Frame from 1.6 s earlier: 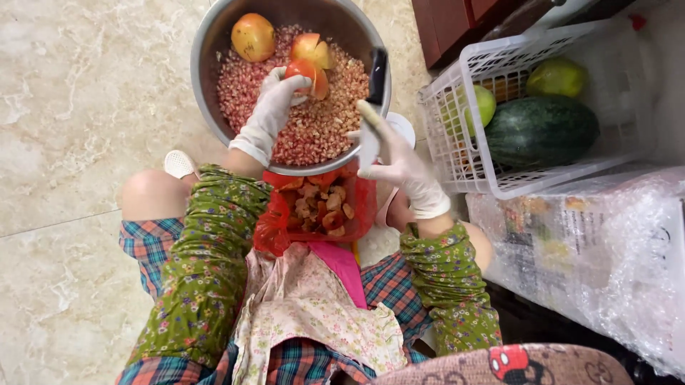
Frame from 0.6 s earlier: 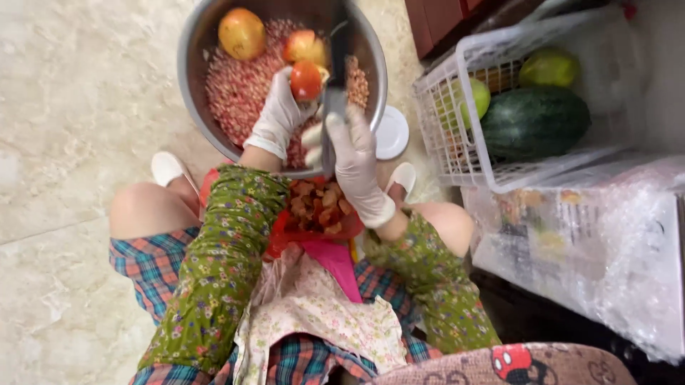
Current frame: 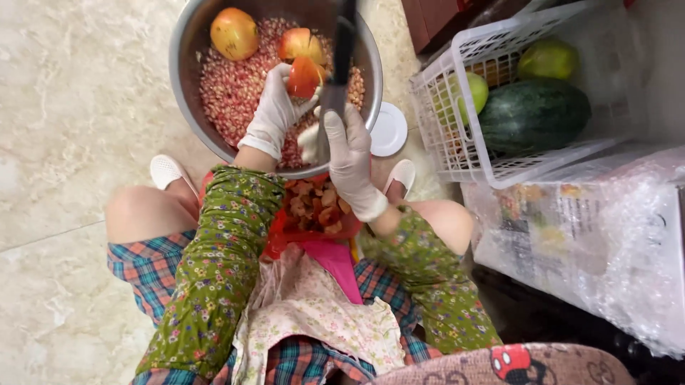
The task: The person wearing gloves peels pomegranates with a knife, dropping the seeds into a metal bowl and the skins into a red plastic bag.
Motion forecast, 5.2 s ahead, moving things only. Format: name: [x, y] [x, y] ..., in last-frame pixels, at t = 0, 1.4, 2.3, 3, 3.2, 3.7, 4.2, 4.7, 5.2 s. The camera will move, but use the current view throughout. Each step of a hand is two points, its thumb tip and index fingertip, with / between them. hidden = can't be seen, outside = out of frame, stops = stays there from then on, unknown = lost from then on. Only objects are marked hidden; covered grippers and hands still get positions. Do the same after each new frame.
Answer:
black-handled knife: [337, 80] [350, 74] [381, 78] [321, 96] [309, 107] [340, 82] [324, 88] [310, 109] [328, 97]
split-open pomegranate: [304, 64] [312, 64] [315, 64] [291, 67] [290, 67] [293, 61] [289, 64] [306, 63] [290, 67]
left hand: [288, 70]/[304, 74] [293, 60]/[309, 67] [291, 64]/[301, 64] [272, 75]/[279, 77] [275, 76]/[284, 76] [279, 72]/[292, 69] [277, 76]/[292, 70] [276, 53]/[293, 67] [260, 56]/[286, 58]
right hand: [331, 122]/[320, 123] [353, 115]/[340, 118] [360, 111]/[344, 120] [339, 116]/[328, 131] [321, 123]/[307, 132] [321, 127]/[311, 137] [334, 125]/[322, 132] [328, 125]/[315, 135] [343, 126]/[330, 135]

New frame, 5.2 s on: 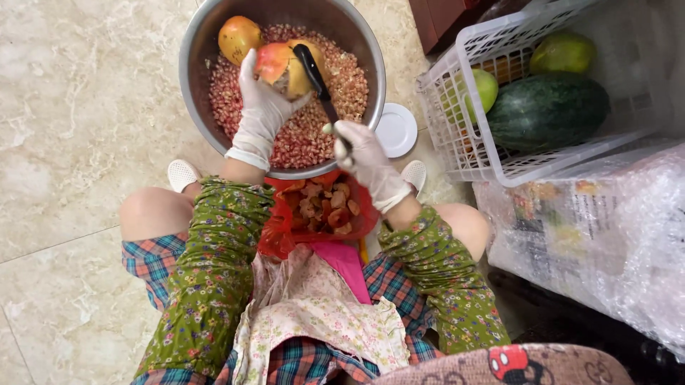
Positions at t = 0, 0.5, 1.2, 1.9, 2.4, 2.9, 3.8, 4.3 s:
black-handled knife: [323, 95] [302, 94] [345, 71] [306, 98] [342, 73] [336, 57] [313, 78] [310, 111]
left hand: [256, 57]/[284, 58] [242, 62]/[277, 58] [275, 74]/[282, 68] [271, 55]/[287, 67] [271, 55]/[282, 50] [273, 69]/[286, 67] [279, 74]/[293, 70] [294, 73]/[306, 68]
right hand: [339, 124]/[326, 133] [323, 119]/[311, 130] [328, 115]/[316, 123] [321, 111]/[312, 124] [357, 98]/[346, 112] [347, 109]/[335, 118] [335, 124]/[324, 129] [320, 130]/[311, 140]

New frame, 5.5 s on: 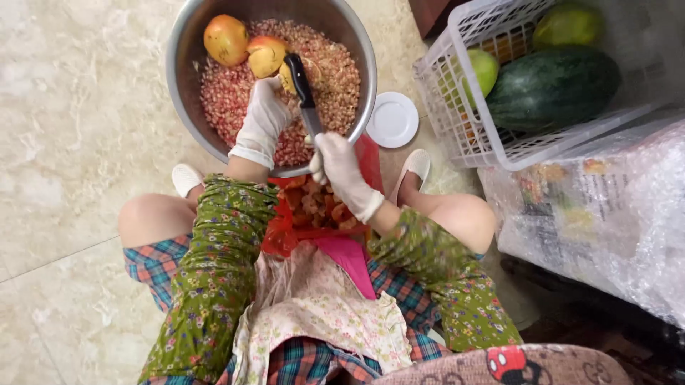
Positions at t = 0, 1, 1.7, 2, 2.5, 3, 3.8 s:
black-handled knife: [307, 105] [322, 75] [317, 86] [315, 85] [321, 95] [311, 57] [302, 105]
split-open pomegranate: [278, 64] [282, 62] [287, 69] [284, 81] [292, 78] [282, 58] [293, 73]
left hand: [283, 72]/[294, 62] [265, 66]/[288, 77] [277, 74]/[284, 63] [272, 70]/[291, 62] [308, 87]/[295, 69] [279, 67]/[293, 62] [283, 69]/[293, 66]
right hand: [321, 126]/[312, 135] [338, 123]/[328, 126] [332, 117]/[319, 122] [339, 115]/[323, 120] [320, 126]/[306, 133] [329, 121]/[318, 127] [314, 131]/[309, 143]

